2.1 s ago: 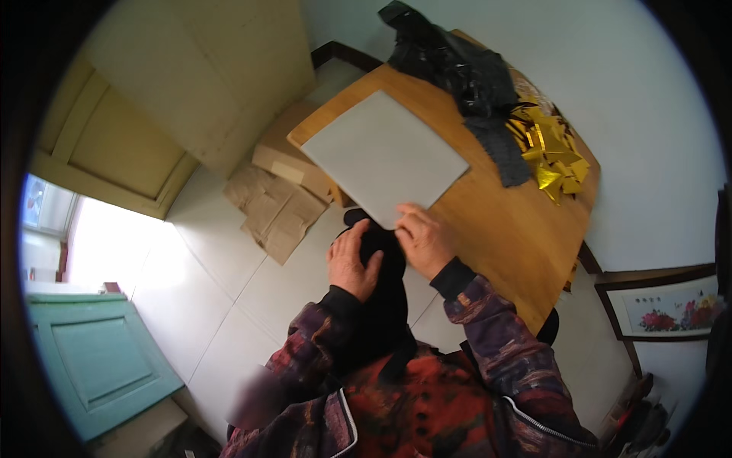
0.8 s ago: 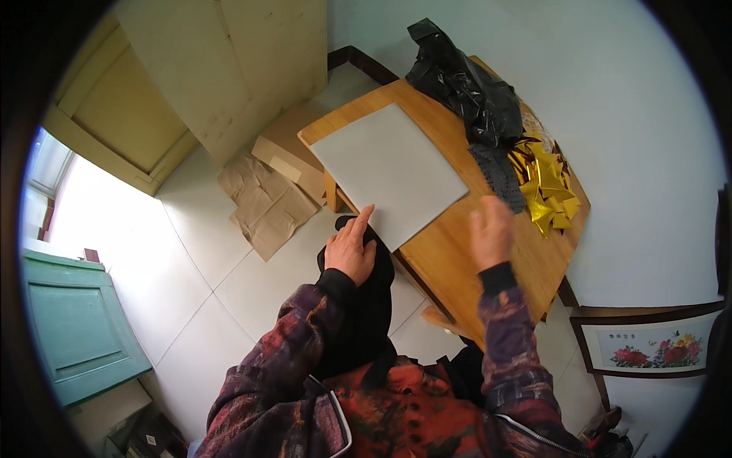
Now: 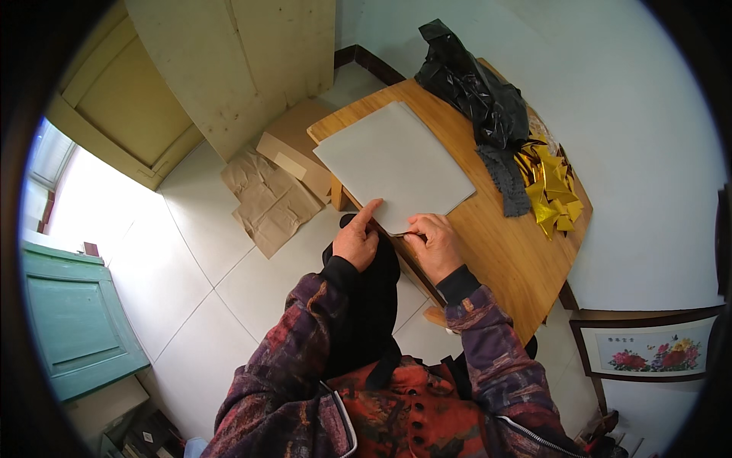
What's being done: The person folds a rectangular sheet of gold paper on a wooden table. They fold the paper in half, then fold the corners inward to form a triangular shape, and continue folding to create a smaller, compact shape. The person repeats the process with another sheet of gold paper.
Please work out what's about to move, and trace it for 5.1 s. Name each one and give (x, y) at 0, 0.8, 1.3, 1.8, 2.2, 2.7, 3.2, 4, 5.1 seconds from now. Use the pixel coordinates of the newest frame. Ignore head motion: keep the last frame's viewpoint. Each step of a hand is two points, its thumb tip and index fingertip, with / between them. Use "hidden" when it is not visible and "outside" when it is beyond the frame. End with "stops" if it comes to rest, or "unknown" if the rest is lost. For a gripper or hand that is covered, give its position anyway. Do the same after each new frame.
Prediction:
gold foil paper sheet with white back: (395, 165) (400, 160) (500, 275) (500, 291) (493, 304) (497, 295) (490, 296) (488, 298) (502, 301)
left hand: (370, 234)/(378, 203) (363, 232)/(353, 189) (429, 310)/(459, 286) (431, 289)/(444, 286) (435, 298)/(435, 297) (451, 277)/(453, 262) (435, 267)/(449, 238) (434, 267)/(443, 237) (441, 279)/(453, 271)
right hand: (410, 236)/(413, 233) (432, 221)/(433, 223) (501, 336)/(500, 333) (506, 349)/(504, 349) (498, 357)/(507, 351) (519, 335)/(519, 343) (517, 336)/(527, 327) (518, 339)/(524, 329) (521, 343)/(526, 332)

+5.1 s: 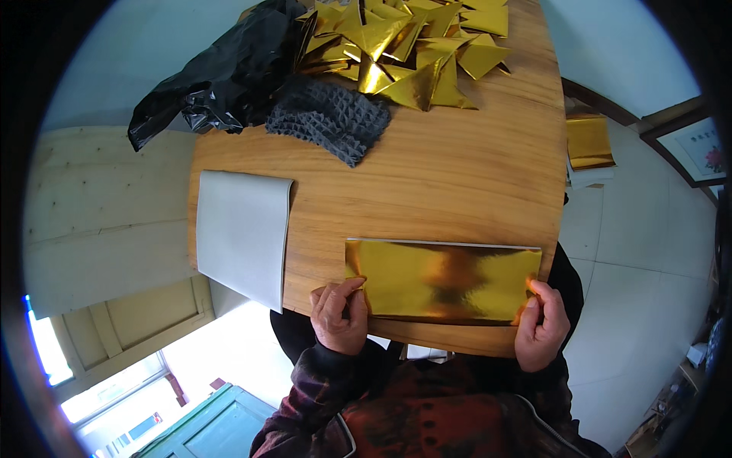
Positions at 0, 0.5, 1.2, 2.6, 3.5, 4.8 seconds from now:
gold foil paper sheet with white back: (444, 282) (444, 282) (438, 279) (439, 261) (437, 251) (439, 255)
left hand: (357, 294)/(359, 281) (354, 294)/(358, 282) (345, 291)/(349, 278) (355, 268)/(358, 256) (463, 327)/(464, 283) (419, 311)/(424, 288)
right hand: (538, 297)/(535, 282) (536, 301)/(534, 283) (529, 298)/(530, 278) (501, 296)/(527, 261) (501, 288)/(530, 250) (499, 291)/(530, 252)

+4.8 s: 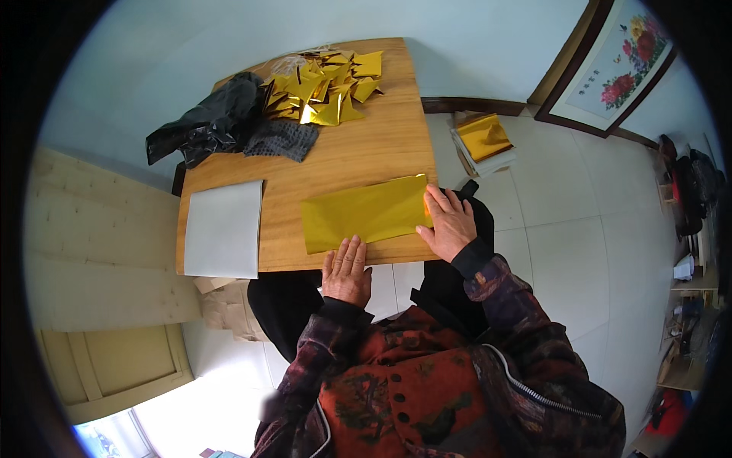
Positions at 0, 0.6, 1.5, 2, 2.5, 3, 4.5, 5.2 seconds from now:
gold foil paper sheet with white back: (366, 214) (367, 214) (366, 215) (350, 220) (348, 226) (345, 229) (344, 226) (345, 232)
left hand: (367, 271)/(363, 243) (360, 268)/(361, 244) (360, 270)/(352, 241) (329, 249)/(335, 223) (390, 294)/(386, 249) (383, 287)/(386, 256) (323, 253)/(293, 225) (351, 239)/(317, 200)
right hand: (420, 229)/(430, 193) (395, 278)/(405, 233) (412, 253)/(421, 215) (417, 263)/(422, 225) (401, 270)/(399, 230) (404, 271)/(403, 230) (384, 274)/(377, 233) (385, 286)/(374, 249)

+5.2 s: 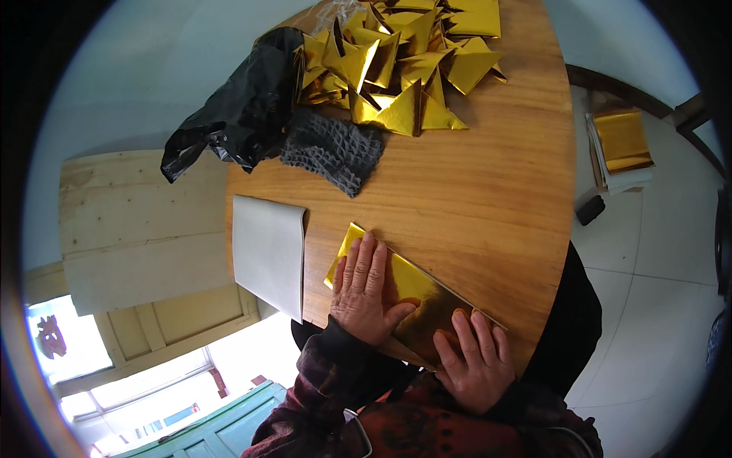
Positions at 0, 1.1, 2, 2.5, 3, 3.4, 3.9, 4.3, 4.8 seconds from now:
gold foil paper sheet with white back: (412, 298) (406, 280) (404, 281) (403, 280) (402, 278) stops
left hand: (418, 307)/(380, 244) (437, 345)/(436, 303) (437, 335)/(440, 328) (435, 299)/(426, 301) (435, 293)/(425, 292) (434, 291)/(424, 291) (434, 290)/(424, 291) (435, 288)/(424, 289) (434, 284)/(421, 286)
right hand: (440, 370)/(440, 337) (454, 345)/(452, 313) (507, 321)/(509, 312) (504, 311)/(512, 315) (503, 309)/(515, 315) (504, 308)/(515, 316) (505, 306)/(516, 313) (505, 303)/(516, 313) (431, 344)/(438, 304)

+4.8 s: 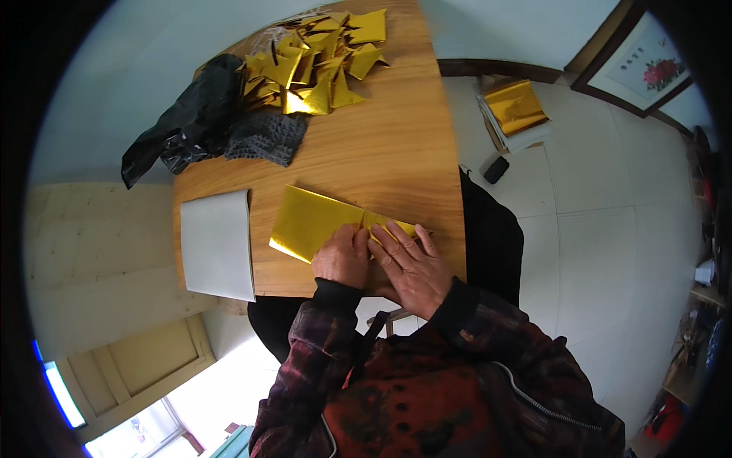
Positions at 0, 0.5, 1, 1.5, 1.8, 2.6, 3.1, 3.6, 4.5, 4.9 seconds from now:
gold foil paper sheet with white back: (336, 226) (336, 227) (335, 222) (339, 221) (338, 220) (344, 219) (339, 218) (337, 217) (343, 209) (351, 252)
left hand: (364, 230)/(354, 237) (363, 231)/(352, 239) (358, 226)/(353, 228) (376, 284)/(364, 251) (362, 282)/(357, 256) (352, 279)/(357, 258) (358, 282)/(355, 254) (348, 280)/(347, 251) (332, 242)/(320, 208) (346, 290)/(323, 263)
right hand: (377, 288)/(371, 241) (377, 292)/(372, 240) (381, 290)/(368, 245) (386, 283)/(368, 250) (391, 287)/(369, 251) (438, 218)/(449, 176) (431, 250)/(430, 231) (376, 274)/(362, 242) (396, 296)/(384, 274) (377, 301)/(367, 270)

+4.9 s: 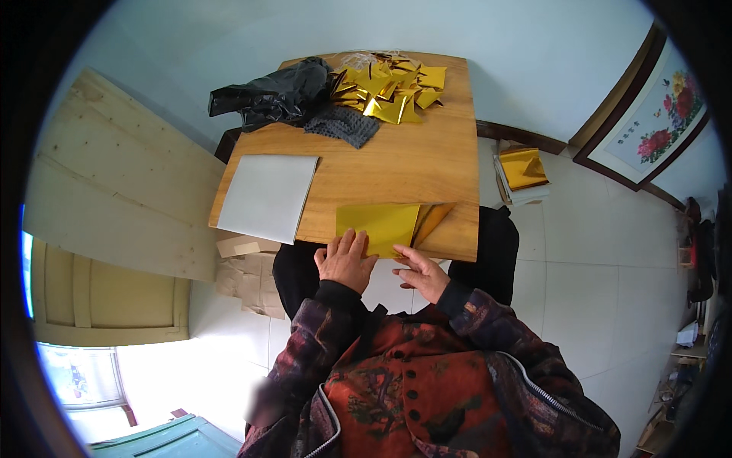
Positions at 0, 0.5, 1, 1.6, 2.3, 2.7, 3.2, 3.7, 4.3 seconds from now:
gold foil paper sheet with white back: (387, 227) (404, 241) (405, 243) (407, 221) (408, 220) (410, 219) (407, 218) (403, 212) (405, 218)
left hand: (373, 259)/(360, 232) (369, 268)/(369, 250) (368, 215)/(369, 187) (394, 234)/(385, 198) (393, 232)/(386, 193) (395, 241)/(397, 200) (394, 267)/(411, 225) stops
right hand: (399, 271)/(394, 247) (435, 221)/(431, 226) (443, 239)/(449, 235) (466, 229)/(470, 224) (434, 276)/(426, 241) (438, 271)/(432, 234) (439, 269)/(439, 232) (408, 247)/(408, 216) (436, 270)/(442, 230)

